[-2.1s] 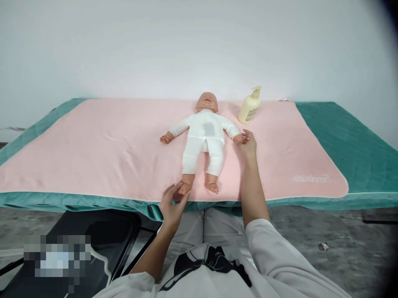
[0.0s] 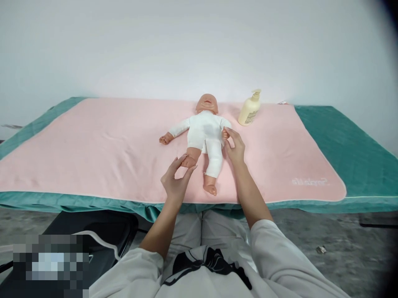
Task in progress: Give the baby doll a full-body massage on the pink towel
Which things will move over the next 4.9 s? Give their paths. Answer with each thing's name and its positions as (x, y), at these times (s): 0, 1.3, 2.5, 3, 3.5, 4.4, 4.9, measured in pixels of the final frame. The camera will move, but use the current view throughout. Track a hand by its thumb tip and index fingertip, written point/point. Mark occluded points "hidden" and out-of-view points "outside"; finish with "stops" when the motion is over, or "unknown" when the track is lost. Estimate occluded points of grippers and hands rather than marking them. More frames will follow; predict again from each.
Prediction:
left hand: (194, 165)/(185, 156) (187, 189)/(179, 181) (196, 149)/(188, 140) (192, 176)/(184, 166) (189, 190)/(183, 181) (186, 183)/(176, 173) (194, 155)/(184, 146)
right hand: (227, 139)/(225, 129) (239, 146)/(243, 137) (211, 140)/(207, 132) (236, 139)/(244, 125) (237, 148)/(239, 141) (235, 134)/(238, 125) (215, 137)/(211, 130)

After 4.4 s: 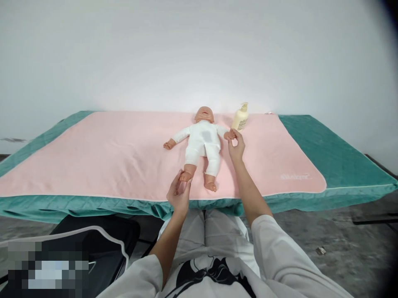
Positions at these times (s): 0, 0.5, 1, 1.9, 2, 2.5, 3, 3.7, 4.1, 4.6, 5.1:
left hand: (189, 179)/(181, 172) (196, 156)/(187, 149) (202, 156)/(194, 150) (191, 188)/(185, 182) (190, 188)/(186, 182) (191, 188)/(185, 182) (190, 189)/(181, 182) (190, 181)/(177, 172) (188, 163)/(176, 153) (195, 150)/(185, 142) (195, 154)/(185, 145)
right hand: (229, 138)/(231, 131) (213, 141)/(209, 136) (212, 142)/(208, 138) (230, 144)/(236, 137) (230, 146)/(234, 140) (229, 149)/(232, 145) (229, 149)/(232, 145) (237, 141)/(251, 134) (218, 140)/(216, 133) (211, 143)/(205, 138) (215, 142)/(210, 136)

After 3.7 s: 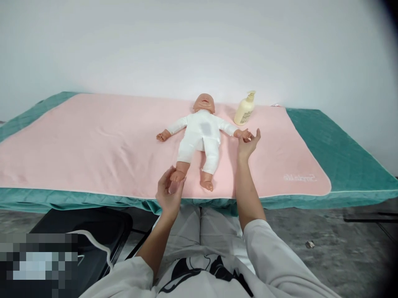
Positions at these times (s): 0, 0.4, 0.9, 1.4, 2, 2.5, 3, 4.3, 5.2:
left hand: (184, 179)/(170, 169) (183, 159)/(168, 147) (191, 145)/(179, 134) (191, 149)/(179, 138) (179, 184)/(167, 173) (184, 189)/(177, 180) (153, 160)/(149, 152) (166, 139)/(162, 133) (171, 121)/(161, 114)
right hand: (239, 135)/(255, 128) (219, 133)/(216, 125) (210, 137)/(204, 131) (215, 135)/(209, 128) (238, 144)/(245, 131) (244, 151)/(255, 142) (211, 184)/(221, 171) (217, 186)/(225, 177) (219, 181)/(227, 169)

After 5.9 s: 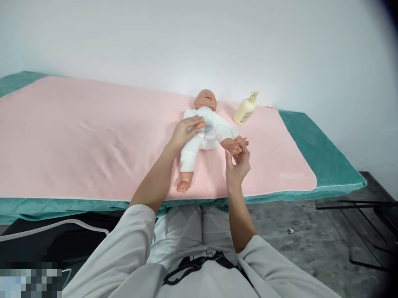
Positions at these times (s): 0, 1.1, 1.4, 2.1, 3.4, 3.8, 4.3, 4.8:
left hand: (202, 130)/(205, 119) (169, 112)/(162, 104) (153, 117)/(156, 119) (162, 117)/(155, 110) (201, 134)/(197, 121) (191, 124)/(185, 112) (162, 115)/(154, 107) unknown
right hand: (227, 152)/(238, 142) (228, 171)/(236, 161) (223, 183)/(230, 173) (224, 183)/(230, 174) (227, 153)/(234, 144) (230, 161)/(237, 151) (226, 181)/(234, 171) (223, 183)/(230, 174)

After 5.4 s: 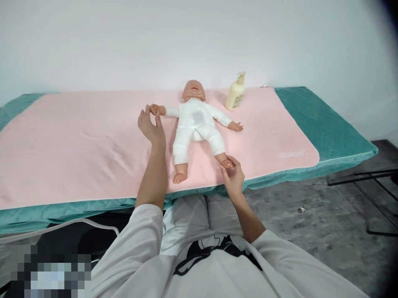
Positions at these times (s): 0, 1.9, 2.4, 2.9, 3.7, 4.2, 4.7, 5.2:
left hand: (159, 114)/(149, 106) (146, 115)/(145, 109) (153, 122)/(147, 120) (153, 113)/(146, 105) (187, 122)/(180, 112) (181, 120)/(176, 112) (157, 113)/(152, 105) (144, 116)/(149, 116)
right hand: (221, 166)/(229, 156) (219, 158)/(227, 147) (215, 170)/(219, 159) (216, 165)/(222, 155) (211, 134)/(218, 123) (211, 136)/(217, 125) (218, 159)/(225, 148) (215, 170)/(219, 159)

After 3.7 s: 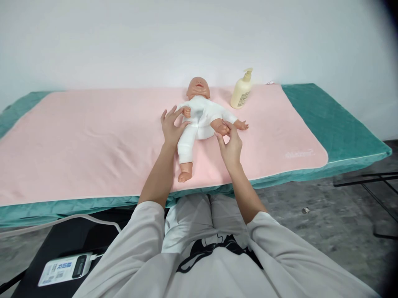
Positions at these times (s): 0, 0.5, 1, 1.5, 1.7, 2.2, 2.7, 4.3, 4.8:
left hand: (191, 120)/(184, 110) (185, 118)/(180, 110) (161, 111)/(156, 103) (148, 114)/(153, 114) (148, 117)/(152, 116) (155, 110)/(152, 108) (187, 118)/(180, 109) (150, 113)/(156, 115) (149, 112)/(154, 116)
right hand: (217, 132)/(223, 122) (216, 134)/(222, 124) (223, 159)/(230, 147) (219, 169)/(223, 158) (219, 169)/(223, 158) (220, 165)/(227, 154) (222, 143)/(231, 131) (221, 171)/(228, 161) (223, 171)/(229, 162)

